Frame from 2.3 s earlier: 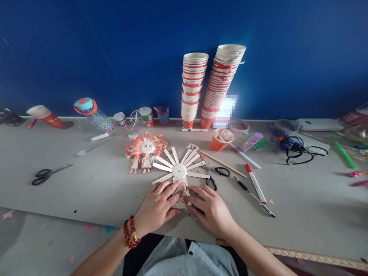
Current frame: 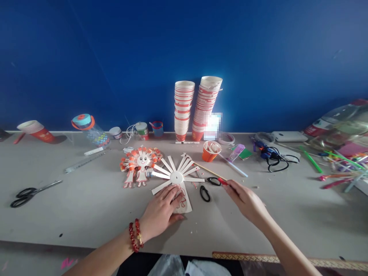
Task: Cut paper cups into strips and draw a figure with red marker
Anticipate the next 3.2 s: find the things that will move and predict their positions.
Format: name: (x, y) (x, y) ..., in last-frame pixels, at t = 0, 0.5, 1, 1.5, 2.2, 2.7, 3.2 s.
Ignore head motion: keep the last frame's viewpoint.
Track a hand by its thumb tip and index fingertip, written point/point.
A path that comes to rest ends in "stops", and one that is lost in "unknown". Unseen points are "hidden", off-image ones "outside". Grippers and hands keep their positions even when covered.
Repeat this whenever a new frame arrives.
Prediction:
white marker with red end: (233, 189) (214, 199) hidden hidden (212, 201) (196, 188) (205, 199)
red marker cap: (223, 182) (200, 194) (199, 212) (198, 237) (174, 156) (179, 150) (179, 150)
left hand: (185, 217)/(186, 195) (186, 218)/(185, 193) (193, 213)/(187, 212) (203, 243)/(192, 242) (175, 158)/(174, 156) (181, 195)/(184, 182) (182, 204)/(185, 189)
right hand: (227, 187)/(225, 188) (205, 197)/(202, 197) (192, 214)/(198, 222) (206, 234)/(208, 241) (216, 207)/(206, 191) (198, 199)/(186, 196) (202, 195)/(192, 190)

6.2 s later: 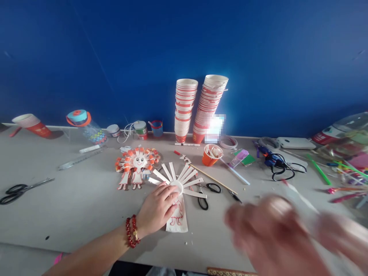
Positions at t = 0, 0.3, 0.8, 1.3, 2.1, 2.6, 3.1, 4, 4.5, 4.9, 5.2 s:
white marker with red end: (302, 203) (189, 178) (184, 175) (183, 174) (183, 173) (186, 165) (205, 204) (197, 214) (207, 211) (199, 233) (200, 230)
left hand: (176, 204)/(182, 196) (174, 203)/(180, 199) (175, 204)/(180, 199) (175, 205)/(180, 199) (180, 208)/(181, 194) (184, 211)/(181, 193) (175, 201)/(178, 199) (171, 212)/(179, 208) (170, 217)/(179, 211) (163, 206)/(179, 193) (164, 212)/(183, 207)
right hand: (237, 256)/(242, 231) (188, 171)/(180, 166) (188, 171)/(178, 171) (188, 170)/(179, 172) (189, 169)/(179, 171) (183, 162)/(178, 161) (197, 189)/(194, 189) (189, 201)/(186, 203) (190, 199)/(185, 191) (190, 219)/(180, 214) (191, 215)/(182, 212)

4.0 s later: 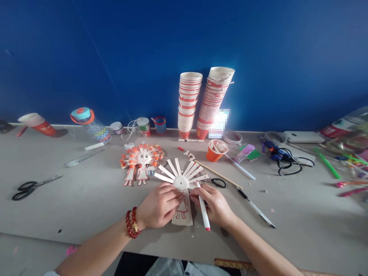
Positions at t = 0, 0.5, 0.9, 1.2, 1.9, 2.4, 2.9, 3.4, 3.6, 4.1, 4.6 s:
white marker with red end: (204, 209) (214, 206) (206, 227) (207, 224) (214, 225) (209, 197) (204, 197) (205, 195) (202, 194) stops
left hand: (177, 207)/(185, 203) (177, 212)/(185, 206) (170, 201)/(184, 189) (170, 207)/(189, 202) (173, 211)/(189, 210) (175, 216)/(187, 210) (174, 215)/(187, 211) (177, 219)/(185, 211) stops
right hand: (195, 196)/(192, 198) (196, 194)/(190, 187) (196, 214)/(186, 208) (197, 210)/(188, 207) (198, 208)/(191, 200) (194, 189)/(191, 188) (189, 193)/(193, 196) (192, 190)/(193, 194) (191, 191)/(192, 195) stops

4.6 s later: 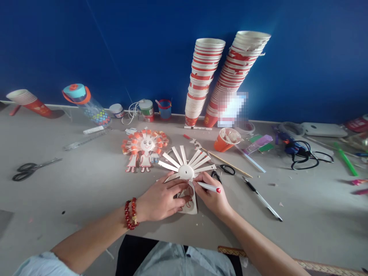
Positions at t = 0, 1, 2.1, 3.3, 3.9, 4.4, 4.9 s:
white marker with red end: (208, 186) (208, 187) (208, 187) (209, 190) (210, 192) stops
left hand: (182, 207)/(190, 202) (182, 207)/(189, 202) (186, 218)/(194, 194) (188, 224)/(194, 194) stops
right hand: (195, 182)/(195, 185) (196, 183)/(196, 187) (198, 186)/(199, 190) (200, 188)/(202, 192) (201, 191)/(203, 195) stops

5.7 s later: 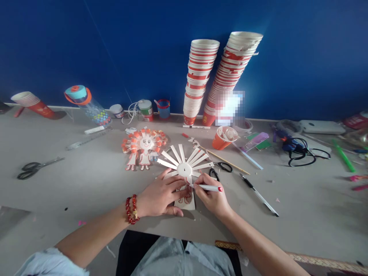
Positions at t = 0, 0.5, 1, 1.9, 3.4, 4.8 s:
left hand: (185, 218)/(193, 192) (185, 218)/(192, 192) (185, 218)/(192, 192) (184, 217)/(191, 194) (185, 210)/(192, 188) (179, 199)/(191, 189)

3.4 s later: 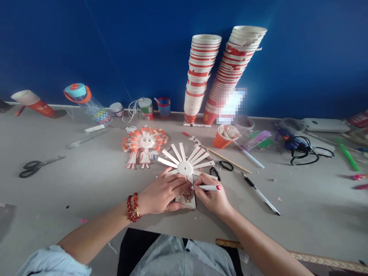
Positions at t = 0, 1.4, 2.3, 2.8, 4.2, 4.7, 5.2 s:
left hand: (185, 209)/(192, 186) (180, 198)/(192, 188) (181, 197)/(192, 189) (180, 197)/(192, 187) (179, 198)/(191, 189) (179, 199)/(191, 192) (179, 199)/(190, 194)

